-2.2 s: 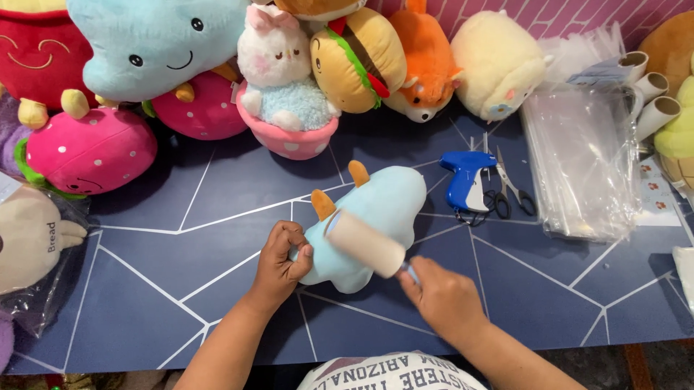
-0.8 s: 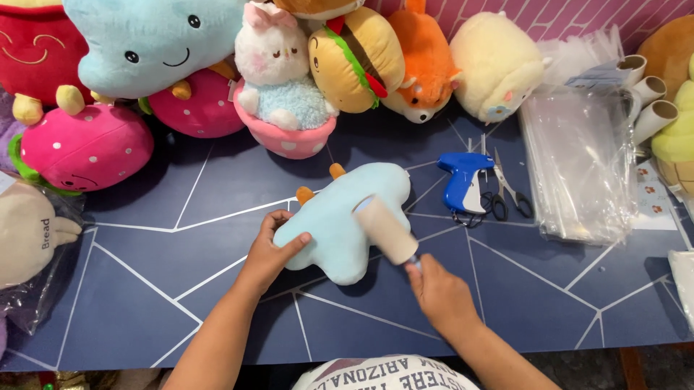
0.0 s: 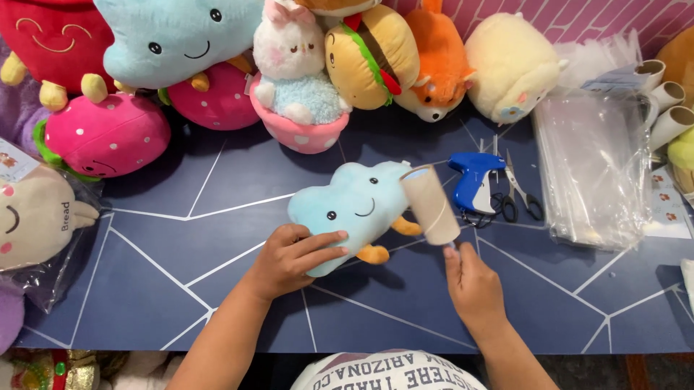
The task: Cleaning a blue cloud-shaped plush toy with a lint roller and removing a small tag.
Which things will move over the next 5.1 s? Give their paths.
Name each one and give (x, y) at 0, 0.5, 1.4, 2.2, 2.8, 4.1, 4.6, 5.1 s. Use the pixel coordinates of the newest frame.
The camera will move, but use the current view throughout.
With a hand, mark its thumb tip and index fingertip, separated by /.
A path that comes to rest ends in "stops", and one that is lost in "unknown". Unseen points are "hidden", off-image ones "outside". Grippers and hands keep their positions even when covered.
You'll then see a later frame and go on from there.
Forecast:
small blue cloud plush with orange legs: (351, 212) (354, 222) (367, 228) (380, 233) (372, 232) (365, 227) (360, 231) (367, 231)
lint roller with blue handle: (436, 220) (431, 211) (437, 200) (444, 195) (420, 253) (490, 173) stops
left hand: (317, 244)/(343, 248) (342, 271)/(316, 199) (352, 284)/(326, 204) (361, 287)/(345, 227) (354, 281)/(331, 203) (344, 244)/(331, 186) (325, 257)/(324, 182) (333, 248)/(334, 183)
right hand: (449, 255)/(458, 269) (442, 239)/(453, 252) (446, 234)/(464, 240) (443, 232)/(460, 241) (424, 282)/(438, 283) (516, 175)/(520, 169) (603, 91)/(607, 86) (612, 99)/(599, 92)

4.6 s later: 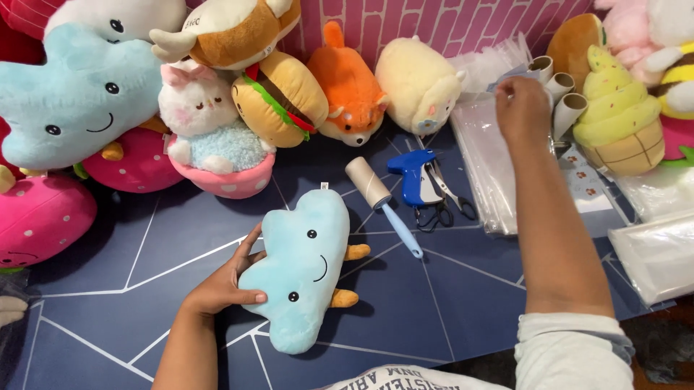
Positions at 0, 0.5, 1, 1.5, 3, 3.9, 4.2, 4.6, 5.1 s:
small blue cloud plush with orange legs: (303, 265) (305, 266) (300, 264) (298, 273) (290, 329) (296, 321) (297, 322) (296, 328) (291, 338)
small paper tag with bear picture: hidden hidden hidden (330, 236) (300, 278) (296, 274) (300, 277) (304, 283) (309, 290)
blue tagging gun: (416, 175) (416, 175) (416, 175) (416, 175) (416, 175) (416, 175) (410, 170) (416, 185) (365, 298)
left hand: (267, 302)/(260, 224) (267, 293)/(269, 223) (264, 291)/(266, 222) (259, 305)/(262, 219) (291, 275)/(277, 265) (283, 272)/(280, 265) (285, 273)/(282, 267) (287, 281)/(285, 275) (294, 283)/(295, 284)
right hand: (499, 91)/(501, 87) (516, 94)/(505, 90) (538, 67)/(532, 63) (337, 217)/(329, 211) (294, 266)/(299, 256) (414, 184)/(428, 176) (397, 192)/(420, 164) (403, 207)/(398, 194) (371, 310)/(350, 275)

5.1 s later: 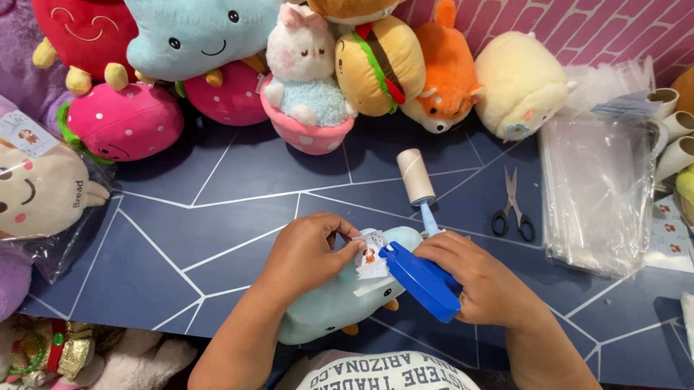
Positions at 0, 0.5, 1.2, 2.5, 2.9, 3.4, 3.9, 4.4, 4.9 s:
small blue cloud plush with orange legs: (343, 295) (344, 300) (349, 294) (358, 307) (361, 308) (367, 303) (363, 306) (358, 309) (363, 305)
small paper tag with bear picture: (370, 256) (373, 260) (388, 271) (388, 267) (386, 268) (384, 269) (385, 266) hidden hidden
blue tagging gun: (421, 281) (419, 284) (433, 287) (429, 299) (422, 300) (419, 298) (427, 292) (414, 298) (414, 305)
left hand: (357, 245)/(357, 246) (364, 249)/(364, 254) (380, 258)/(375, 241) (377, 261)/(382, 260) (370, 261)/(386, 261) (376, 268)/(372, 251) (369, 258)/(375, 252) (353, 271)/(380, 261) (360, 269)/(380, 267)
right hand: (424, 294)/(411, 255) (419, 297)/(409, 260) (428, 297)/(421, 262) (421, 292)/(419, 272) (409, 293)/(416, 273) (412, 287)/(414, 270) (420, 293)/(415, 269) (406, 295)/(412, 272) (386, 320)/(411, 276)

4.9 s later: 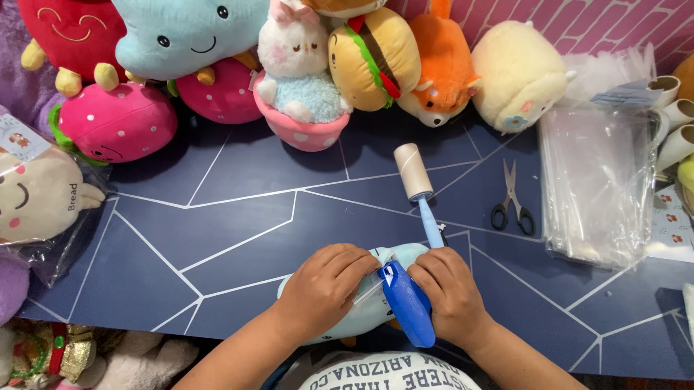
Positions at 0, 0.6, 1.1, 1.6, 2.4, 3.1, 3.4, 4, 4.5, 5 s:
small blue cloud plush with orange legs: (360, 302) (366, 299) (366, 295) (365, 297) (356, 295) (357, 287) (358, 278) (356, 269) (348, 262) (353, 272)
small paper tag with bear picture: hidden hidden (385, 262) (385, 266) (385, 258) (371, 240) (375, 231) (366, 201) (369, 204) (371, 212)
blue tagging gun: (408, 302) (415, 306) (419, 294) (423, 296) (428, 291) (473, 263) (499, 221) (493, 224) (511, 234) (511, 234)
left hand: (356, 266)/(376, 263) (360, 269)/(383, 269) (372, 255)/(376, 250) (368, 253)/(380, 252) (378, 248)/(371, 251) (359, 231)/(359, 226) (370, 271)/(356, 215) (372, 257)/(362, 217) (319, 281)/(272, 228) (326, 315)/(302, 267)
right hand: (383, 316)/(408, 272) (401, 296)/(416, 275) (411, 286)/(412, 260) (414, 297)/(414, 260) (421, 301)/(419, 260) (455, 265)/(460, 248) (498, 246)/(516, 216) (492, 242)/(509, 219) (468, 224)/(456, 222) (380, 217)/(360, 213)

